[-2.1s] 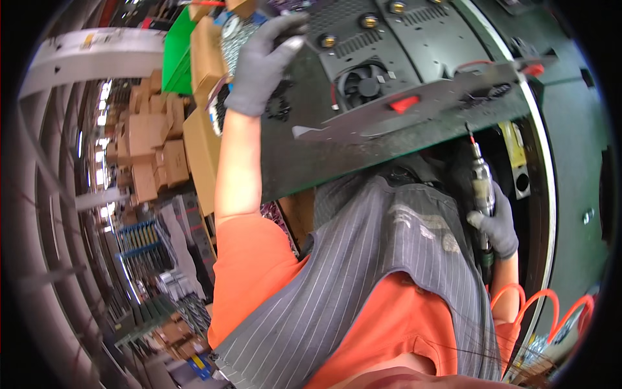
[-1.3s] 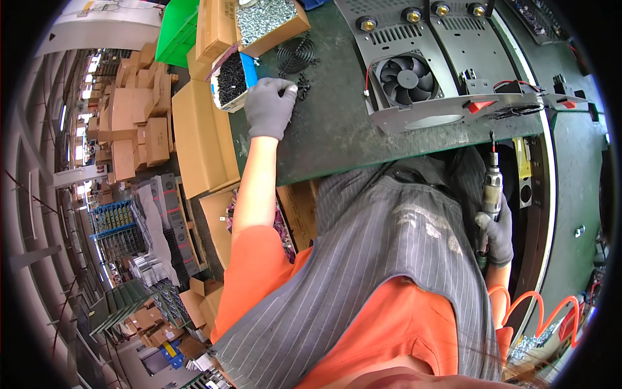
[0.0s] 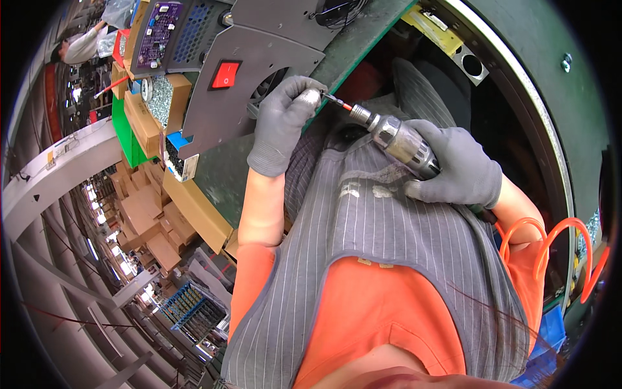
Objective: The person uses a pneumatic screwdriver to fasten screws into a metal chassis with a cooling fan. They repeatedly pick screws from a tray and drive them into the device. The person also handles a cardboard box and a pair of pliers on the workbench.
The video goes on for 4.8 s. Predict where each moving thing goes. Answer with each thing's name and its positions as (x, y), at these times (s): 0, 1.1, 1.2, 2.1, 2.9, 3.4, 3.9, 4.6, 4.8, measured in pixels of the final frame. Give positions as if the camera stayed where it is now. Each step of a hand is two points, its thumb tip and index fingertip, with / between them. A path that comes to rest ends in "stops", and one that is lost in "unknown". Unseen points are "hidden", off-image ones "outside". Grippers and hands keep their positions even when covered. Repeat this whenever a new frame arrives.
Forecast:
pneumatic screwdriver: (403, 146) (410, 97) (410, 96) (402, 90) (412, 110) (414, 108) (412, 111) (406, 144) (411, 143)
small black screw: (324, 93) (319, 21) (317, 20) hidden hidden hidden hidden hidden hidden
left hand: (314, 93)/(323, 89) (277, 7)/outside outside outside/(250, 24) (196, 139)/(194, 128) (214, 143)/(210, 136) (225, 158)/(232, 148) (306, 80)/(328, 76) (313, 77)/(332, 74)
right hand: (417, 188)/(409, 137) (416, 149)/(401, 96) (412, 149)/(398, 93) (411, 142)/(384, 92) (413, 145)/(405, 105) (414, 144)/(407, 101) (410, 144)/(404, 104) (415, 198)/(400, 144) (417, 194)/(402, 142)

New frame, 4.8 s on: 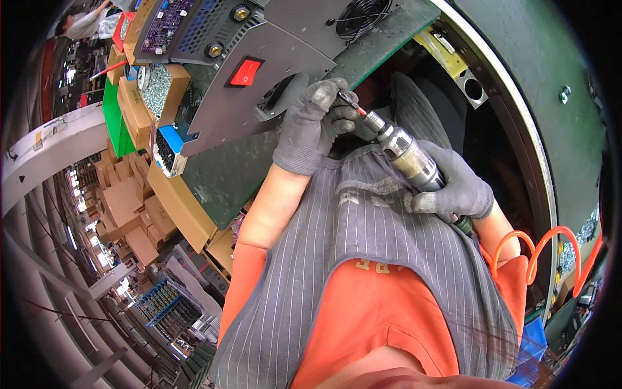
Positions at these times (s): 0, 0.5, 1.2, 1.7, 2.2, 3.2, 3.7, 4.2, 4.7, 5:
pneumatic screwdriver: (410, 159) (414, 139) (406, 108) (405, 104) (411, 124) (410, 123) (393, 165) (402, 160) (446, 92) (440, 80)
small black screw: (341, 94) (351, 69) (349, 46) hidden hidden hidden hidden hidden hidden hidden
small black screw: hidden hidden hidden hidden hidden hidden (319, 109) (332, 102) (392, 23) (386, 17)
left hand: (323, 85)/(340, 84) (364, 114)/(373, 99) outside/(322, 11) outside (185, 144)/(183, 137) (210, 158)/(213, 153) (291, 110)/(306, 98) (316, 95)/(331, 90) (311, 71)/outside outside
right hand: (414, 209)/(401, 157) (420, 186)/(404, 142) (410, 143)/(397, 113) (403, 142)/(400, 111) (410, 159)/(404, 120) (408, 157)/(404, 121) (401, 217)/(390, 162) (408, 209)/(395, 157) (443, 126)/(443, 94) (438, 115)/(437, 87)

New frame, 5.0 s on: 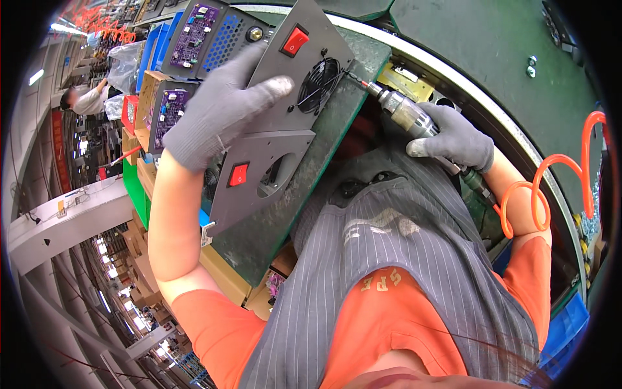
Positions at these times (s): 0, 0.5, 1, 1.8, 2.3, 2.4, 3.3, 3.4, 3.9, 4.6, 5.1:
pneumatic screwdriver: (408, 115) (408, 110) (400, 156) (405, 152) (382, 186) (361, 201) (310, 229) (309, 232) (320, 219) (331, 216) (338, 217)
metal chassis with red switch: (238, 170) (238, 170) (254, 162) (257, 139) stops
round wire fan grille: (207, 184) (207, 184) (207, 184) (207, 184) (207, 184) (207, 184) (207, 184) (207, 184) (207, 184) (209, 173) (186, 185)
small black screw: hidden hidden hidden hidden hidden hidden (256, 219) (255, 222) (260, 205) (264, 198) (267, 194)
left hand: (286, 75)/(282, 54) (277, 70)/(281, 59) (290, 200)/(280, 193) (236, 201)/(226, 196) (220, 203)/(215, 200) (214, 207)/(214, 201) (245, 219)/(243, 195) (244, 223)/(246, 197) (225, 180)/(205, 167) (219, 174)/(196, 166) (180, 184)/(177, 179)
right hand: (413, 150)/(410, 120) (413, 143)/(409, 118) (404, 187)/(393, 154) (405, 181)/(403, 151) (387, 227)/(384, 183) (368, 241)/(362, 194) (323, 263)/(314, 232) (324, 265)/(314, 236) (330, 252)/(325, 220) (344, 255)/(330, 217) (354, 260)/(337, 215)

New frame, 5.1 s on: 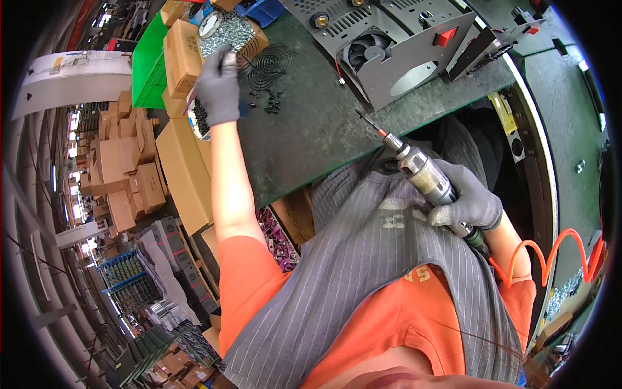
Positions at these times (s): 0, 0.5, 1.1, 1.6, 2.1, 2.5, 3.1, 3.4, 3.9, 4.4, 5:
pneumatic screwdriver: (426, 176) (455, 189) (475, 172) (493, 138) (492, 138) (497, 143) (507, 159) (505, 156) (504, 151) (495, 158) (449, 158)
metal chassis with red switch: (389, 56) (389, 56) (389, 56) (389, 56) (389, 56) (389, 56) (406, 75) (405, 73) (407, 73) (385, 53) (385, 56)
black cooling fan: (367, 51) (367, 51) (367, 51) (367, 51) (373, 54) (395, 64) (424, 63) (426, 63) (433, 72) (413, 70) (410, 82)
round wire fan grille: (245, 54) (347, 128) (408, 108) (428, 77) (421, 78) hidden hidden hidden hidden hidden (414, 79)
small black screw: (359, 112) (393, 105) (424, 86) (442, 61) hidden hidden hidden hidden hidden hidden hidden
left hand: (233, 53)/(229, 48) (323, 123)/(310, 109) (390, 133)/(387, 111) (387, 121)/(391, 110) (353, 52)/(342, 52) (395, 77)/(396, 68) (403, 65)/(419, 42) (410, 55)/(419, 41) (409, 68)/(427, 49) (388, 61)/(397, 51) (358, 95)/(356, 73)
right hand: (429, 226)/(416, 175) (454, 245)/(445, 188) (475, 224)/(461, 174) (498, 183)/(478, 137) (498, 186)/(481, 141) (503, 188)/(484, 144) (510, 199)/(497, 168) (506, 193)/(498, 173) (506, 188)/(496, 167) (495, 198)/(479, 157) (443, 189)/(438, 158)

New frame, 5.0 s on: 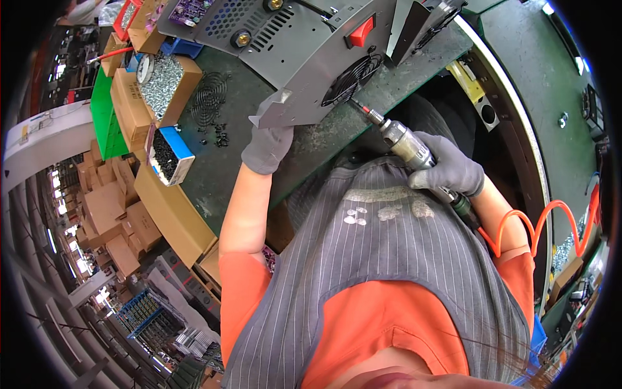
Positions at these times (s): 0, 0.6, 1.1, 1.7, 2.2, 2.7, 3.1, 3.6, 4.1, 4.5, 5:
pneumatic screwdriver: (410, 149) (413, 158) (411, 156) (386, 186) (389, 192) (416, 190) (415, 172) (402, 170) (398, 171) (400, 175) (414, 178)
metal chassis with red switch: (311, 63) (306, 71) (306, 71) (306, 71) (306, 71) (306, 71) (288, 86) (288, 82) (292, 75) (306, 67) (308, 63)
black cooling fan: (350, 78) (342, 68) (342, 68) hidden hidden hidden hidden hidden hidden hidden (354, 75)
small black screw: hidden hidden hidden (284, 144) (311, 150) (333, 121) (343, 98) hidden hidden hidden hidden
left hand: (296, 111)/(291, 86) (197, 139)/(189, 127) (209, 144)/(206, 136) (273, 150)/(290, 140) (300, 145)/(311, 140) (328, 146)/(304, 124) (340, 99)/(291, 82) (333, 102)/(319, 93) (338, 100)/(321, 92) (344, 109)/(322, 88) (324, 98)/(319, 89)
right hand: (409, 185)/(399, 151) (416, 193)/(406, 156) (413, 190)/(404, 153) (396, 235)/(378, 183) (399, 239)/(380, 193) (425, 247)/(403, 192) (423, 221)/(405, 173) (410, 224)/(390, 168) (412, 220)/(383, 165) (410, 219)/(384, 174) (422, 236)/(401, 186)

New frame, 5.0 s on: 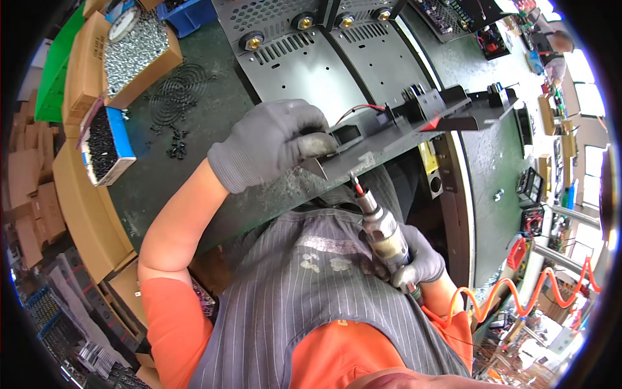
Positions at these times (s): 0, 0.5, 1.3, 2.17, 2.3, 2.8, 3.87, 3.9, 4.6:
pneumatic screwdriver: (386, 238) (390, 259) (369, 224) (364, 218) (363, 217) (363, 238) (365, 235) (366, 232) (357, 217)
metal chassis with red switch: (335, 107) (337, 129) (326, 111) stops
black cooling fan: (358, 131) (368, 140) (349, 123) (349, 123) (349, 123) hidden hidden hidden hidden
small black screw: hidden hidden hidden hidden hidden (279, 177) (320, 175) (322, 171) (318, 153)
left hand: (331, 147)/(320, 133) (335, 156)/(320, 143) (149, 130)/(143, 108) (153, 122)/(149, 124) (152, 121)/(144, 126) (263, 176)/(280, 168) (297, 190)/(298, 171) (293, 188)/(290, 165) (296, 163)/(296, 136)
right hand: (396, 288)/(366, 242) (397, 296)/(370, 250) (370, 261)/(361, 223) (360, 248)/(355, 213) (358, 248)/(353, 212) (366, 281)/(349, 234) (366, 275)/(355, 234) (365, 271)/(357, 231) (352, 248)/(342, 215)

